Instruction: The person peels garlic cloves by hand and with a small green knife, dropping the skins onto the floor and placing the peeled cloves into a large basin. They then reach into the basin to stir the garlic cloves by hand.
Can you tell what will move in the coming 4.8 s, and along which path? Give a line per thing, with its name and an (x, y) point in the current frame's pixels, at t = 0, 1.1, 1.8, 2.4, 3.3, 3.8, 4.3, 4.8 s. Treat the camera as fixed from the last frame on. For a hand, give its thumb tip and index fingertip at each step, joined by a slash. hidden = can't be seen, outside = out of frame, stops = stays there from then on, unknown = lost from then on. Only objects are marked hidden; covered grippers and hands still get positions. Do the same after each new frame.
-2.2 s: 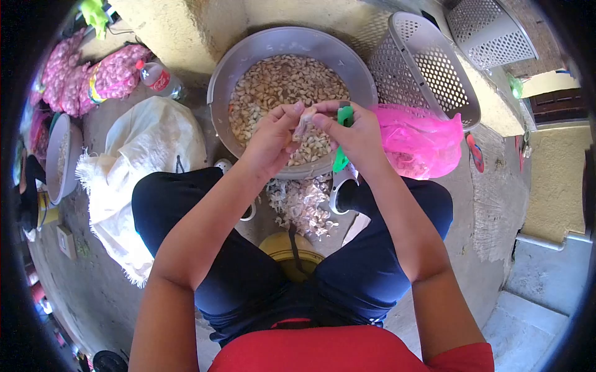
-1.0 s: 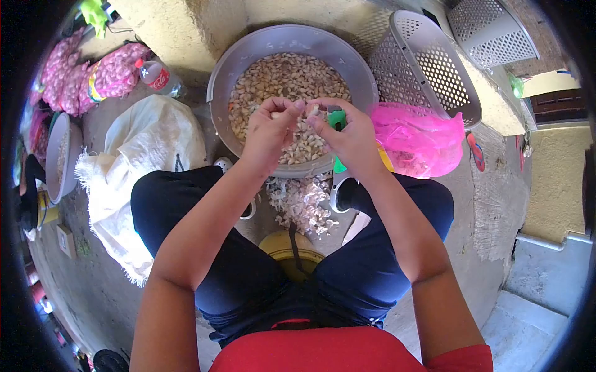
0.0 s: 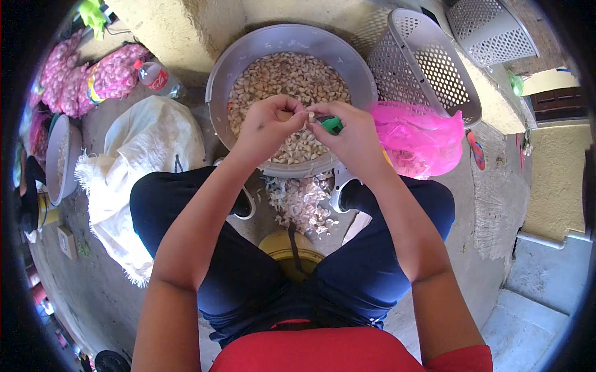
small green knife: (333, 126) (321, 137) (345, 139) (350, 138) (346, 123) stops
left hand: (304, 116)/(300, 115) (306, 122)/(299, 119) (292, 107)/(290, 113) (306, 109)/(307, 114) (310, 111)/(308, 113) stops
right hand: (313, 126)/(316, 110) (316, 141)/(313, 118) (317, 122)/(319, 111) (319, 120)/(326, 110) stops

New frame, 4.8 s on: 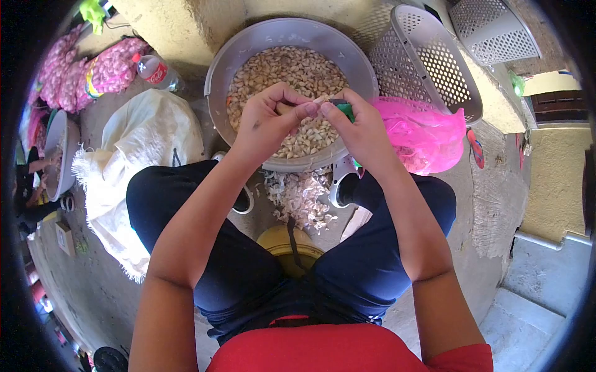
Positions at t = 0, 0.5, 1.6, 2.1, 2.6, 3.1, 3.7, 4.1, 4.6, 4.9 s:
small green knife: (346, 114) (342, 114) (349, 141) (349, 143) (345, 145) (348, 143) (351, 139) (350, 139) (346, 131) (346, 131)
garlic clove: (320, 100) (320, 101) (318, 106) (318, 103) (317, 102) (321, 103) (319, 116) stops
left hand: (313, 107)/(308, 107) (312, 108)/(307, 107) (321, 120)/(316, 109) (311, 109)/(306, 106) (324, 120)/(314, 118) (309, 109)/(305, 101) (308, 121)/(307, 113) (309, 118)/(306, 112) stops
right hand: (322, 108)/(330, 107) (322, 108)/(331, 111) (322, 111)/(318, 106) (326, 103)/(320, 106) (329, 100)/(323, 105) (332, 100)/(327, 108) (318, 120)/(322, 123) (316, 125)/(323, 127) (315, 133)/(325, 124) (316, 131)/(325, 122)

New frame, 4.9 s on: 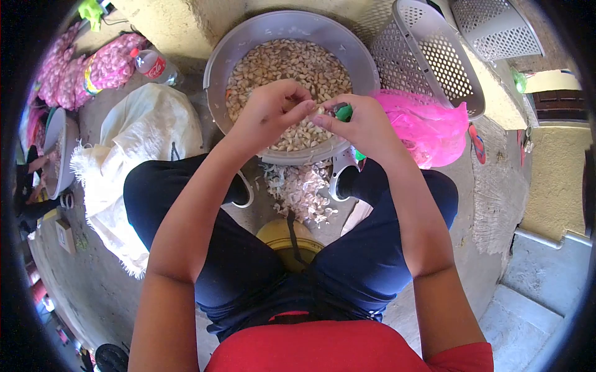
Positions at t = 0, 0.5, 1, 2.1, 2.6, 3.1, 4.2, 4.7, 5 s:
small green knife: (347, 123) (343, 119) (346, 129) (351, 138) (346, 138) (347, 143) (344, 144) (347, 151) (347, 162)
garlic clove: (319, 111) (318, 113) (316, 108) (320, 110) (318, 101) (323, 103) (332, 97) (320, 119) (319, 140)
papery garlic skin: hidden hidden hidden hidden hidden hidden (315, 113) (276, 65) (287, 71)
left hand: (312, 109)/(306, 104) (310, 112)/(307, 107) (309, 105)/(304, 103) (313, 108)/(307, 116) (312, 106)/(309, 109) (306, 101)/(303, 108) (313, 117)/(308, 121) (273, 70)/(271, 76) (284, 74)/(278, 81)
right hand: (316, 122)/(326, 113) (316, 124)/(325, 110) (315, 114)/(320, 103) (325, 108)/(319, 108) (318, 105)/(317, 107) (326, 101)/(319, 98) (341, 92)/(327, 89) (325, 114)/(315, 113) (319, 134)/(316, 137)

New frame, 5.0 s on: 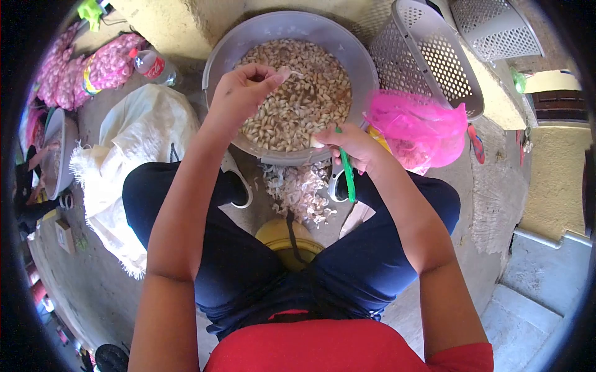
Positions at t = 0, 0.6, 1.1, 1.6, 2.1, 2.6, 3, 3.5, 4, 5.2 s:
small green knife: (346, 163) (357, 148) (354, 154) (326, 161) (344, 136) (344, 122) (340, 110) (337, 108) (331, 110) (345, 125)
garlic clove: hidden hidden (279, 101) (291, 95) (305, 95) (311, 97) (313, 101) (313, 102) (314, 94) (317, 90)
papery garlic skin: (286, 73) (316, 103) (319, 134) hidden hidden hidden hidden hidden hidden hidden
left hand: (283, 75)/(277, 82) (310, 107)/(303, 107) (286, 89)/(292, 94) (289, 90)/(298, 89) (294, 91)/(301, 88) (299, 96)/(312, 86) (302, 99)/(313, 92) (304, 103)/(315, 95) (301, 94)/(311, 85) (315, 97)/(310, 101)
right hand: (317, 135)/(315, 138) (336, 105)/(327, 97) (321, 140)/(323, 138) (316, 168)/(323, 158) (323, 110)/(327, 114) (315, 107)/(319, 108) (311, 116)/(322, 110) (313, 112)/(319, 112) (308, 111)/(322, 108) (317, 101)/(319, 90)

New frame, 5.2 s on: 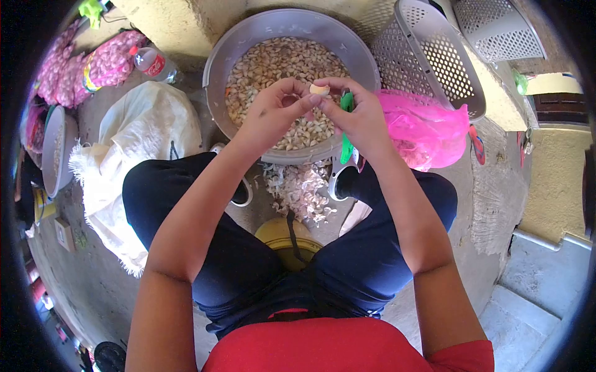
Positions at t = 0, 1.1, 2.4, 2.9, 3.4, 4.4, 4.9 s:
small green knife: (346, 126) (337, 113) (334, 115) (340, 138) (342, 133) (343, 137) (352, 160)
garlic clove: (319, 89) (313, 98) (313, 100) (323, 90) (322, 90) (318, 92) (312, 137)
left hand: (316, 97)/(312, 101) (306, 95)/(303, 96) (303, 94)/(303, 102) (306, 90)/(301, 93) (310, 95)/(306, 98) (306, 92)/(305, 97) (279, 75)/(280, 78)
right hand: (318, 101)/(321, 89) (315, 110)/(320, 94) (306, 110)/(313, 94) (323, 92)/(313, 94) (321, 92)/(318, 89) (324, 92)/(318, 90) (316, 133)/(313, 133)

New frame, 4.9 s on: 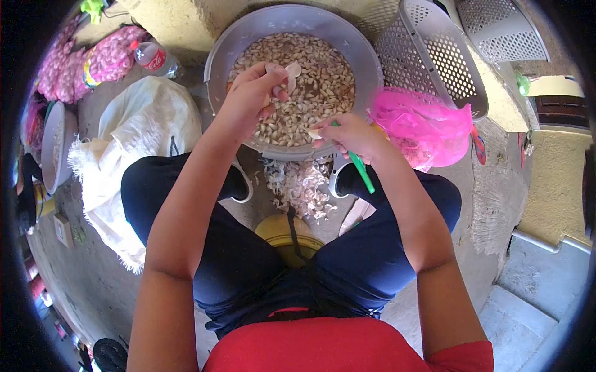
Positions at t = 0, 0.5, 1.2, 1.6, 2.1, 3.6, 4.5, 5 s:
small green knife: (355, 158) (373, 137) (336, 169) (348, 140) (338, 91) (346, 96) (334, 97) (312, 114)
garlic clove: hidden hidden (280, 93) (304, 87) (304, 81) (307, 85) (308, 90) (297, 79)
papery garlic skin: (290, 73) (314, 94) hidden hidden hidden hidden hidden hidden
left hand: (282, 71)/(284, 74) (304, 91)/(303, 95) (283, 91)/(288, 79) (298, 86)/(304, 80) (293, 78)/(299, 72) (297, 80)/(297, 75) (301, 87)/(300, 82) (287, 81)/(286, 79)
right hand: (319, 130)/(315, 129) (361, 83)/(349, 79) (318, 177)/(324, 167) (322, 125)/(328, 118) (314, 93)/(324, 90) (317, 95)/(327, 85) (318, 107)/(326, 88) (291, 121)/(302, 106)

